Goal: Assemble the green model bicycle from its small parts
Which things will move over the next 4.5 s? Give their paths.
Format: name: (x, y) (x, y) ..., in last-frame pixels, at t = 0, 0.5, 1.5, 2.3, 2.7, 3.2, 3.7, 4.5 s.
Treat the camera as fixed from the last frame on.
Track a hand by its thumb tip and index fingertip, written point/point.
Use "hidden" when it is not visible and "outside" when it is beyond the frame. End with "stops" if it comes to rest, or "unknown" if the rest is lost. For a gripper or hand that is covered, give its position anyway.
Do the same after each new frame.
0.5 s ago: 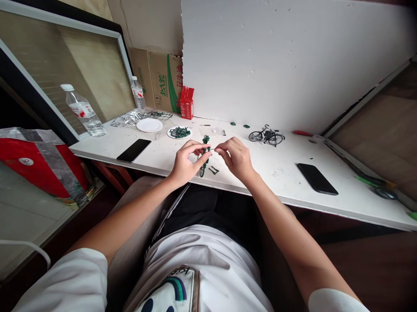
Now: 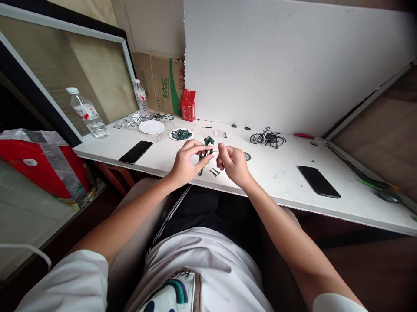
partly assembled green model bicycle: (206, 152) (203, 154) (205, 151) (207, 153) (191, 145) (192, 142) (194, 142) (214, 142)
small dark screwdriver: hidden hidden hidden hidden (200, 156) (200, 156) (203, 151) (242, 122)
left hand: (213, 157)/(215, 148) (210, 152)/(211, 144) (212, 155)/(215, 147) (215, 157)/(217, 149) (199, 143)/(198, 137) (197, 145)/(197, 139) (198, 140)/(197, 136) (217, 132)/(216, 129)
right hand: (221, 144)/(221, 164) (218, 152)/(215, 151) (221, 142)/(216, 157) (223, 149)/(220, 154) (217, 151)/(212, 150) (204, 155)/(200, 154) (207, 151)/(204, 152) (244, 121)/(240, 126)

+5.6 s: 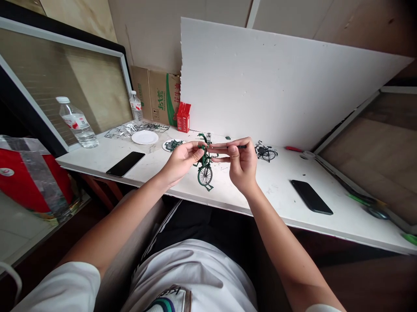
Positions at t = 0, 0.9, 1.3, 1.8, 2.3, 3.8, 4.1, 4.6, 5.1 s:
partly assembled green model bicycle: (205, 159) (195, 146) (191, 145) (193, 148) (193, 149) (203, 152) (207, 157) (203, 158) (202, 158)
small dark screwdriver: (233, 146) (216, 154) (213, 152) (215, 154) (215, 155) (206, 185) stops
left hand: (207, 149)/(207, 145) (203, 153)/(204, 147) (199, 150)/(200, 145) (201, 152)/(202, 148) (202, 152)/(202, 148) (207, 160)/(208, 156) (206, 164)/(209, 157) (206, 165)/(203, 164) (206, 165)/(201, 164)
right hand: (233, 145)/(231, 148) (231, 144)/(226, 161) (222, 150)/(226, 154) (227, 147)/(227, 159) (225, 148)/(228, 161) (212, 153)/(216, 167) (210, 165)/(219, 170) (208, 158)/(211, 164) (209, 157)/(208, 161)

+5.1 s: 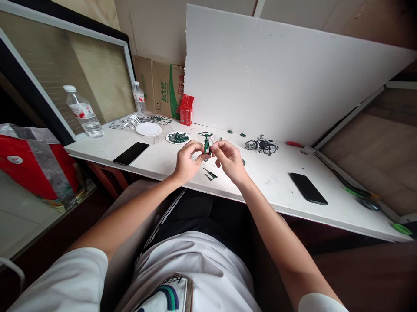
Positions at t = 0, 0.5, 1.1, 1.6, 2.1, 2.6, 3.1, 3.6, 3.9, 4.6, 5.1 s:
left hand: (210, 154)/(205, 153) (210, 154)/(205, 153) (211, 156)/(202, 143) (212, 157)/(202, 144) (212, 158)/(205, 145) (211, 156)/(206, 142) (211, 158)/(208, 142) (211, 158)/(209, 142) (212, 157)/(212, 141) (212, 158)/(216, 145) (212, 155)/(212, 138)
right hand: (213, 145)/(212, 150) (212, 146)/(210, 151) (212, 147)/(210, 151) (212, 148)/(211, 152) (212, 149)/(212, 153) (212, 148)/(210, 147) (214, 146)/(211, 142) (214, 146)/(211, 142) (215, 146)/(212, 142) (214, 147)/(213, 144) (216, 146)/(211, 140)

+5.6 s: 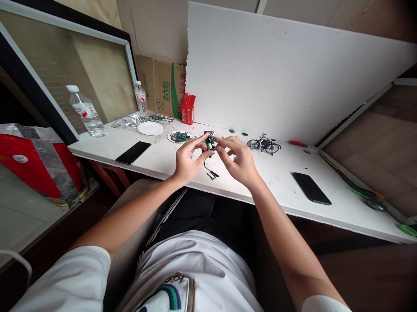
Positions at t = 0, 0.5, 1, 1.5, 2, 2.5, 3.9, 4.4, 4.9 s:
partly assembled green model bicycle: (210, 144) (210, 144) (210, 144) (207, 146) (199, 152) (197, 153) (191, 158) (195, 159) (196, 161)
left hand: (213, 153)/(209, 133) (215, 153)/(209, 132) (214, 153)/(209, 134) (211, 153)/(212, 135) (200, 156)/(207, 146) (199, 156)/(207, 148) (202, 156)/(201, 145) (207, 153)/(204, 144) (200, 149)/(199, 148)
right hand: (217, 148)/(210, 139) (220, 146)/(212, 140) (221, 144)/(213, 142) (225, 140)/(217, 141) (222, 144)/(219, 145) (227, 148)/(223, 147) (196, 164)/(196, 166) (198, 158)/(201, 164) (204, 158)/(206, 163)

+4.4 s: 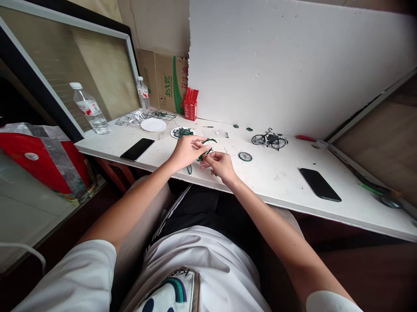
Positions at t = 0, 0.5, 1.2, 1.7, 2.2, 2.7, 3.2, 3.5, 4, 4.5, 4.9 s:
partly assembled green model bicycle: (199, 155) (200, 157) (201, 158) (203, 159) (204, 159) (204, 161) (204, 161) (204, 160) (206, 160) (205, 159) (204, 156)
left hand: (211, 148)/(208, 140) (204, 145)/(203, 144) (208, 149)/(208, 152) (209, 154)/(209, 154) (209, 155)/(208, 155) (210, 155)/(209, 156) (211, 155)/(208, 156) (209, 154)/(208, 155) (211, 155)/(209, 156) (214, 152)/(209, 155) (216, 152)/(209, 152)
right hand: (202, 154)/(205, 160) (208, 154)/(210, 159) (212, 154)/(211, 154) (214, 156)/(214, 156) (215, 153)/(215, 151) (214, 152)/(225, 148) (215, 150)/(227, 147) stops

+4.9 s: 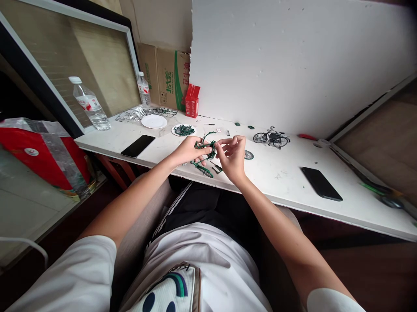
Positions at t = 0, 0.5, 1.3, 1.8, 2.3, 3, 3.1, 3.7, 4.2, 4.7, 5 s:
partly assembled green model bicycle: (206, 153) (206, 149) (211, 146) stops
right hand: (216, 144)/(231, 146) (216, 145)/(230, 139) (222, 145)/(240, 151) (224, 146)/(241, 153) (222, 144)/(241, 143) (221, 143)/(230, 129) (222, 143)/(230, 130) (222, 143)/(231, 131) (223, 144)/(232, 128) stops

